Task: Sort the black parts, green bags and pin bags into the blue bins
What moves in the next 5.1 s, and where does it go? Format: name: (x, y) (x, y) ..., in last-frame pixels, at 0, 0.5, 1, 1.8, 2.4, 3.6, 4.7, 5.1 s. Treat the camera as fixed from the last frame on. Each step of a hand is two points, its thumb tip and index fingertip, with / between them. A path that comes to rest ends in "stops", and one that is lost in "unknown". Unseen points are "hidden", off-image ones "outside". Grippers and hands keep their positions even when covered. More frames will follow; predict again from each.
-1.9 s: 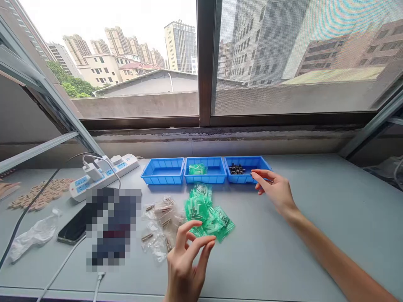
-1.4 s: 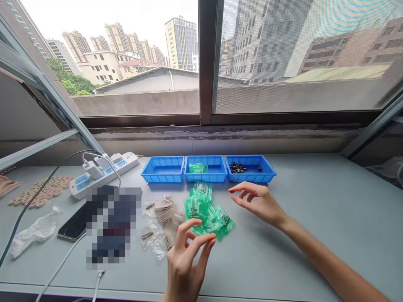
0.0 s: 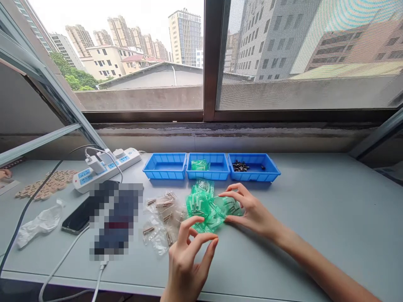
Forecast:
green plastic bag of small parts: (230, 206) (234, 201) (227, 203) (219, 232) (219, 217) (222, 217) (223, 210) (231, 171)
left hand: (208, 237)/(215, 240) (208, 237)/(214, 239) (206, 233)/(209, 231) (205, 233)/(204, 233) (204, 233)/(207, 223) (208, 235)/(209, 220) (208, 235)/(202, 210) (212, 239)/(218, 242)
right hand: (226, 216)/(218, 198) (228, 210)/(221, 187) (223, 207)/(219, 196) (223, 242)/(213, 230) (225, 217)/(220, 223) (229, 211)/(224, 224) (229, 208)/(224, 210) (237, 167)/(241, 155)

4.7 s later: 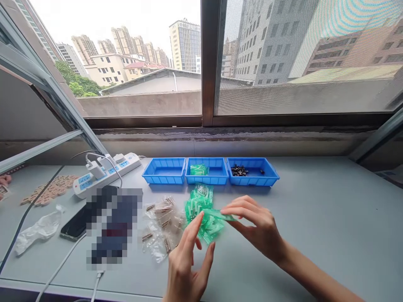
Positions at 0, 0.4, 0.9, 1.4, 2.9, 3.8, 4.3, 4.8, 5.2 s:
green plastic bag of small parts: (219, 216) (227, 177) (215, 170) (213, 174) stops
green plastic bag of small parts: hidden hidden hidden hidden (199, 203) (204, 202) (212, 228) (212, 234) (211, 233)
left hand: (206, 241)/(200, 216) (210, 246)/(217, 249) (214, 254)/(214, 260) (210, 250)/(213, 256) (208, 249)/(217, 250) (202, 246)/(206, 253) (200, 238)/(196, 237) (197, 240)/(203, 244) (196, 239)/(200, 239)
right hand: (227, 214)/(222, 216) (235, 172)/(239, 160) (215, 169)/(213, 170) (209, 173)/(215, 175) (195, 193)/(191, 180) (207, 204)/(205, 200) (211, 236)/(212, 224) (221, 226)/(223, 242) (219, 227)/(220, 232)

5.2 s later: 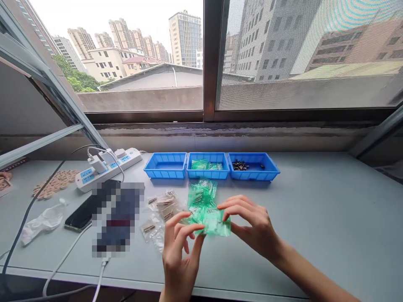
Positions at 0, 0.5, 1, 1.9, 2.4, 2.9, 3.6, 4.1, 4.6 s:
green plastic bag of small parts: (213, 222) (223, 193) (214, 193) (216, 162) stops
left hand: (198, 229)/(202, 229) (207, 237)/(214, 238) (211, 245)/(216, 249) (209, 244)/(216, 248) (210, 242)/(217, 246) (210, 244)/(218, 248) (210, 241)/(218, 239) (209, 239)/(218, 240) (208, 238)/(219, 235)
right hand: (220, 217)/(221, 223) (227, 193)/(231, 178) (223, 196)/(218, 192) (211, 170)/(214, 169) (208, 176)/(208, 170) (200, 200)/(195, 191) (201, 197)/(197, 192) (201, 198)/(197, 195) (201, 198)/(198, 195)

